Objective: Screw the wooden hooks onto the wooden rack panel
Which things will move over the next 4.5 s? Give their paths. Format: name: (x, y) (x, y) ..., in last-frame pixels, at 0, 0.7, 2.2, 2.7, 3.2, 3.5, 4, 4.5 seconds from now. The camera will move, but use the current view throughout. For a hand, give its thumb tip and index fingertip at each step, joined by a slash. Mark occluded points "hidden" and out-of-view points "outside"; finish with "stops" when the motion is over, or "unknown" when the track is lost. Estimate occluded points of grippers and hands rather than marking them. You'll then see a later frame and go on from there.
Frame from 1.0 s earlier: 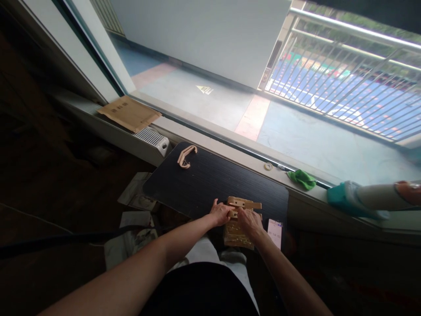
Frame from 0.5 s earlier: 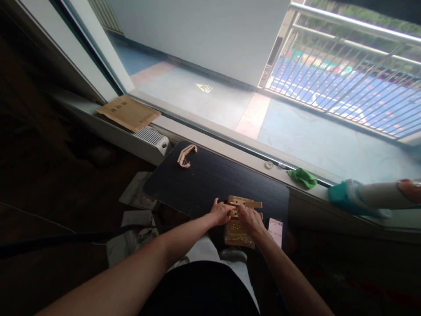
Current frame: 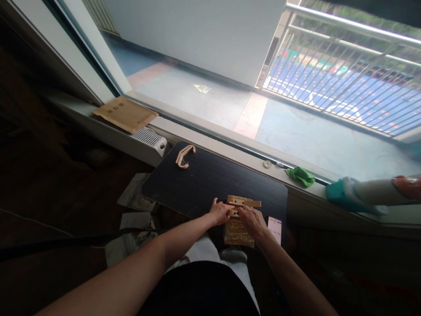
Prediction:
small metal hex key: (237, 209) (237, 210) (248, 211) (252, 213) (250, 213) (250, 216) (246, 213) (245, 209)
right hand: (242, 214)/(239, 215) (241, 215)/(238, 217) (249, 214)/(250, 218) (250, 214)/(252, 217) (253, 218)/(252, 223) (252, 218)/(252, 218) (250, 213)/(251, 218) (249, 213)/(248, 215)

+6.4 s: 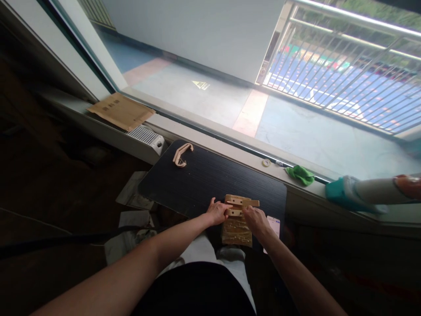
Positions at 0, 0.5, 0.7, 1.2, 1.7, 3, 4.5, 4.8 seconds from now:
small metal hex key: (243, 209) (247, 212) (243, 212) (246, 214) (248, 215) (250, 214) (247, 214) (243, 212)

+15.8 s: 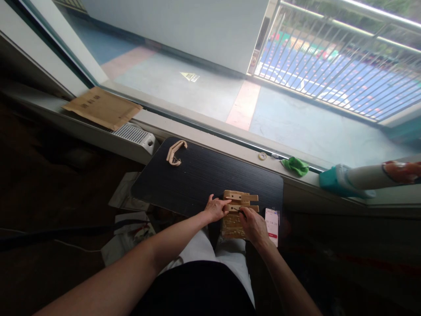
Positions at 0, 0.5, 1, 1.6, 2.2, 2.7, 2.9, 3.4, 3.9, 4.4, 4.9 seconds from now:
small metal hex key: (240, 211) (238, 209) (234, 204) (236, 209) (236, 210) (238, 208) (234, 210) (238, 209) (235, 210) (231, 211) (236, 208)

